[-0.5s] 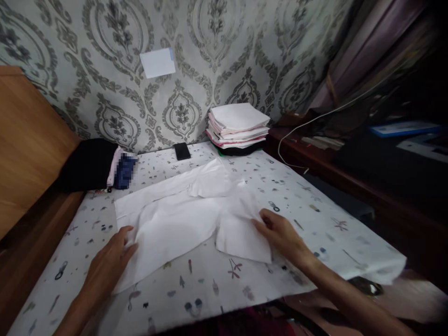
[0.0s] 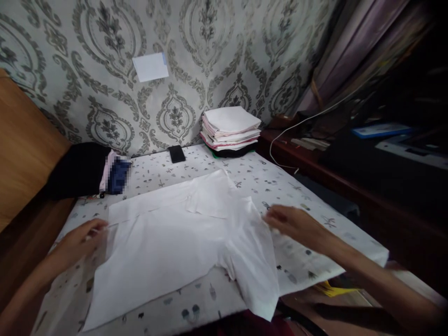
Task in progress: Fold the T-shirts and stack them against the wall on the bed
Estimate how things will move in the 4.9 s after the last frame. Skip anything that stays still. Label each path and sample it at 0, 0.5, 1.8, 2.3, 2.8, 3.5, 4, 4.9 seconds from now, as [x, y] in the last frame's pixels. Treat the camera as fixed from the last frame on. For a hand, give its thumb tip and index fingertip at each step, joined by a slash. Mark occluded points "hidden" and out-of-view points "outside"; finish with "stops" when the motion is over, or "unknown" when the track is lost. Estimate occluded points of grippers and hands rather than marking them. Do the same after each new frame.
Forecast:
white T-shirt: [186, 241] [188, 238] [186, 232] [182, 214] [182, 216] [194, 216] [208, 214] [216, 214]
left hand: [107, 230]/[108, 228] [120, 206]/[122, 201] unknown
right hand: [259, 219]/[265, 224] [225, 173]/[220, 171] [223, 199]/[229, 206] [206, 144]/[212, 148] [212, 154]/[212, 152] [256, 202]/[261, 206] [281, 195]/[282, 197] [325, 266]/[320, 266]

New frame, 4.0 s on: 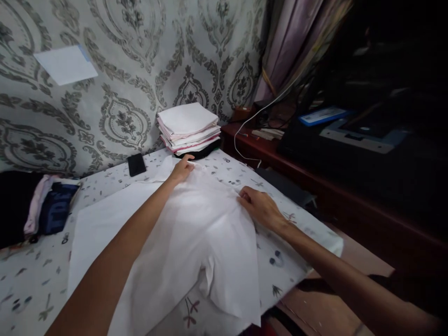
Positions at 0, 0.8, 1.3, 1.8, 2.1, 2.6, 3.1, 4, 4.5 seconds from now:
white T-shirt: [168, 233] [164, 242] [161, 247] [154, 254] [158, 241] [164, 234] [158, 238] [163, 234] [166, 223]
left hand: [191, 166]/[195, 159] [168, 293]/[177, 270] outside [114, 327]/[122, 326] [94, 302]/[96, 304] [82, 213]/[82, 204] [74, 213]/[81, 209] [136, 202]/[138, 193] [157, 167]/[160, 166]
right hand: [240, 197]/[242, 199] [277, 290]/[276, 283] [262, 318]/[257, 299] [244, 288]/[241, 279] outside/[146, 324] outside outside [183, 178]/[181, 179] [191, 171]/[186, 171]

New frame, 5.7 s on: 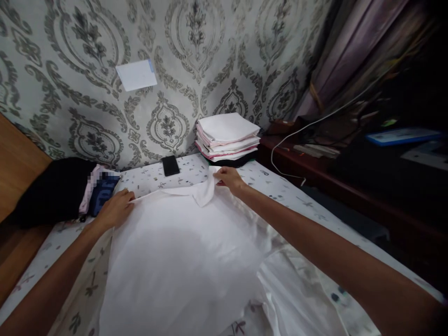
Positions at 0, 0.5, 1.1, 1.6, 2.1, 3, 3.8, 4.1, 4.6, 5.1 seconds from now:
white T-shirt: [193, 247] [195, 261] [199, 259] [201, 260] [201, 258] [198, 265] [203, 263] [204, 263] [197, 264] [197, 263]
left hand: [131, 202]/[133, 204] [121, 247]/[132, 243] [137, 221]/[138, 222] [137, 224]/[137, 223] [134, 225]/[137, 224] [223, 230]/[219, 223] [211, 221]/[217, 226] [213, 229]/[220, 230] [151, 241]/[158, 236] [117, 229]/[119, 226]
right hand: [211, 175]/[218, 176] [251, 208]/[261, 209] [232, 175]/[236, 177] [242, 179]/[239, 177] [243, 180]/[234, 179] [252, 206]/[254, 211] [258, 232]/[251, 234] [235, 203]/[231, 197] [226, 194]/[223, 188] [219, 190]/[220, 185]

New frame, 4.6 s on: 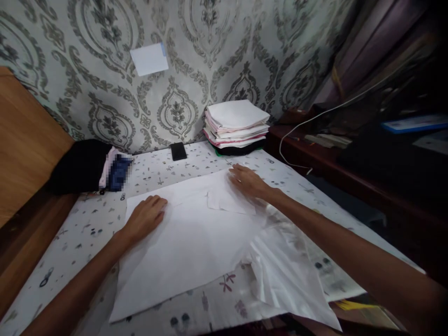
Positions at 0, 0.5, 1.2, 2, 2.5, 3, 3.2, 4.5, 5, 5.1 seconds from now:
white T-shirt: [199, 233] [199, 233] [197, 233] [191, 229] [191, 227] [191, 224] [185, 225] [196, 237] [197, 231] [196, 231]
left hand: [161, 210]/[166, 208] [133, 199]/[133, 198] [126, 196]/[125, 196] [135, 217]/[145, 213] [123, 208]/[132, 207] [125, 196]/[128, 195] [118, 217]/[116, 221] [180, 226]/[182, 201] [248, 200]/[247, 186] [249, 201]/[247, 188]
right hand: [230, 177]/[228, 172] [224, 174]/[226, 170] [221, 175]/[227, 166] [217, 204]/[212, 205] [193, 195]/[194, 197] [147, 221]/[146, 221] [125, 294]/[130, 266] [253, 220]/[248, 220] [296, 262]/[304, 260] [295, 266]/[305, 266]

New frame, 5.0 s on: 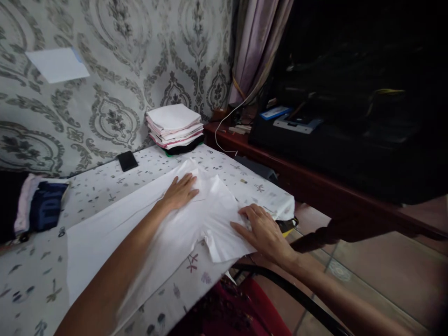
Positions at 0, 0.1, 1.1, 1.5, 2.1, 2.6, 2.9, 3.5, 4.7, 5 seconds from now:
white T-shirt: [160, 231] [159, 232] [150, 215] [154, 215] [153, 213] [152, 212] [152, 211] [152, 210] [153, 208] [160, 206]
left hand: [197, 188]/[195, 176] [198, 188]/[196, 178] [97, 256]/[98, 267] unknown
right hand: [235, 221]/[240, 217] [235, 224]/[240, 221] [196, 168]/[197, 173] [216, 172]/[221, 180] [215, 178]/[219, 183] [216, 178]/[216, 183] [217, 178]/[216, 181] [221, 178]/[215, 173] [219, 177]/[215, 175] [179, 194]/[173, 194]

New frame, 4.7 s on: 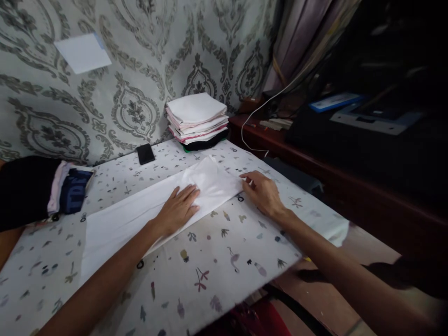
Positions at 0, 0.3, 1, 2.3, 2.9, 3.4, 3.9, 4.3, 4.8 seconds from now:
white T-shirt: [165, 207] [168, 209] [161, 210] [148, 212] [139, 215] [148, 212] stops
left hand: [199, 206]/[201, 192] [176, 207]/[181, 198] [101, 242]/[97, 248] [83, 259]/[84, 247] [77, 264]/[80, 251] [81, 262]/[84, 247] [114, 242]/[113, 221] [114, 247]/[112, 225] [112, 248]/[112, 226]
right hand: [242, 183]/[236, 180] [192, 198]/[185, 196] [173, 187]/[171, 184] [148, 217]/[147, 217] [105, 254]/[96, 254] [109, 247]/[98, 245] [127, 224]/[126, 212] [141, 203]/[145, 187] [175, 181]/[175, 175]

